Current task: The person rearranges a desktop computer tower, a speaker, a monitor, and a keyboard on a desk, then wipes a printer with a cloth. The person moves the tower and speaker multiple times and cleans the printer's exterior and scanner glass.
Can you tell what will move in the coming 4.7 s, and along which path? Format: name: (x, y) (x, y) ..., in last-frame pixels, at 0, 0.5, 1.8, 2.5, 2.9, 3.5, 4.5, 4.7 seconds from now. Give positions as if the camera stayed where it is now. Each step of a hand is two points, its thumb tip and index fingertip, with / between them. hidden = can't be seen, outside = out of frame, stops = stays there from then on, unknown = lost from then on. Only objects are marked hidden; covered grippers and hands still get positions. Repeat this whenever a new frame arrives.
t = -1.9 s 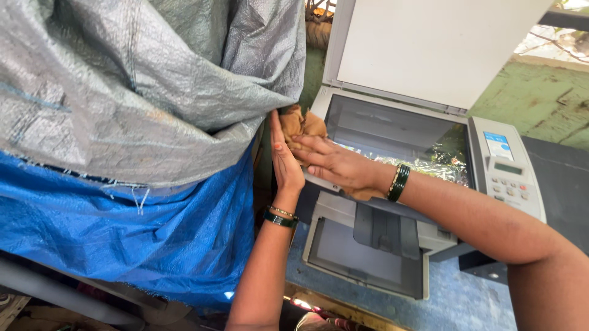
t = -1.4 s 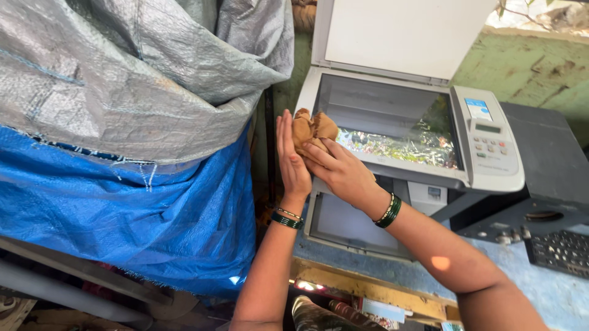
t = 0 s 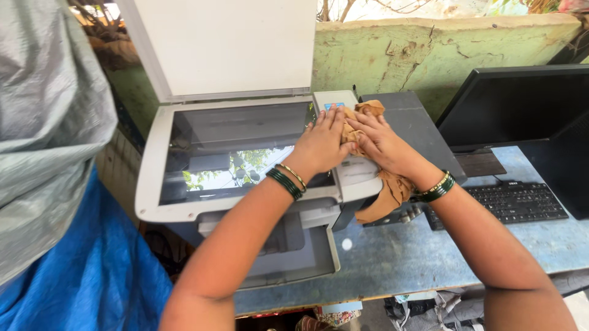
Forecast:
tan cleaning cloth: (373, 152) (367, 135) outside (147, 2) (161, 33) outside (305, 41) (313, 23)
left hand: (354, 143)/(338, 108) (343, 109)/(336, 101) (145, 32)/(121, 14) (139, 39)/(107, 21) (168, 44)/(128, 28) (227, 17)/outside (285, 48)/(293, 40) (290, 22)/(298, 10)
right hand: (358, 137)/(346, 118) (348, 107)/(338, 98) (164, 26)/outside (161, 41)/(134, 22) (178, 70)/(151, 51) (236, 12)/outside outside (314, 2)/outside

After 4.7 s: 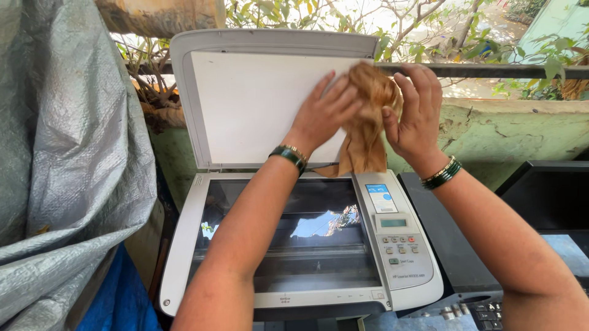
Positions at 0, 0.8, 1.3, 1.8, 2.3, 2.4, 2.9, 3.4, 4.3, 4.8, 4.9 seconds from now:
tan cleaning cloth: (370, 112) (311, 154) (252, 154) (312, 155) (391, 105) (393, 110) (381, 119) (390, 127) (411, 210) (409, 325) outside
printer's scanner lid: (274, 103) (274, 103) (274, 103) (274, 103) (274, 103) (274, 103) (289, 100) (286, 102) (278, 154) (277, 220) (278, 230)
left hand: (346, 108)/(356, 98) (287, 178)/(294, 160) (219, 176)/(210, 134) (249, 164)/(249, 123) (265, 111)/(259, 64) (264, 99)/(256, 47) (261, 69)/(238, 18) (253, 80)/(231, 22) (240, 170)/(200, 109) (253, 290)/(212, 232) (255, 309)/(214, 251)
right hand: (384, 104)/(398, 74) (314, 165)/(301, 155) (241, 164)/(231, 157) (322, 162)/(312, 158) (386, 97)/(398, 63) (382, 89)/(394, 62) (369, 80)/(387, 56) (384, 80)/(394, 42) (394, 169)/(416, 115) (398, 283)/(434, 222) (397, 307)/(437, 239)

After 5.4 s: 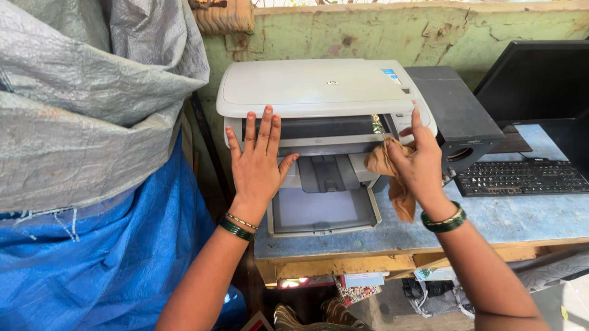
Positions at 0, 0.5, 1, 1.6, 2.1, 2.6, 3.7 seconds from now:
tan cleaning cloth: (391, 170) (414, 162) (411, 161) (406, 158) (406, 161) (402, 191) (406, 204)
printer's scanner lid: (315, 87) (308, 100) stops
left hand: (297, 156)/(275, 115) (296, 173)/(274, 137) (296, 179)/(276, 145) (297, 177)/(275, 148) (299, 173)/(275, 148) (349, 178)/(345, 156) (361, 133)/(370, 116)
right hand: (388, 145)/(416, 106) (377, 148)/(378, 133) (359, 150)/(372, 133) (361, 149)/(369, 132) (371, 153)/(372, 137) (381, 182)/(381, 181) (374, 185)/(373, 161)

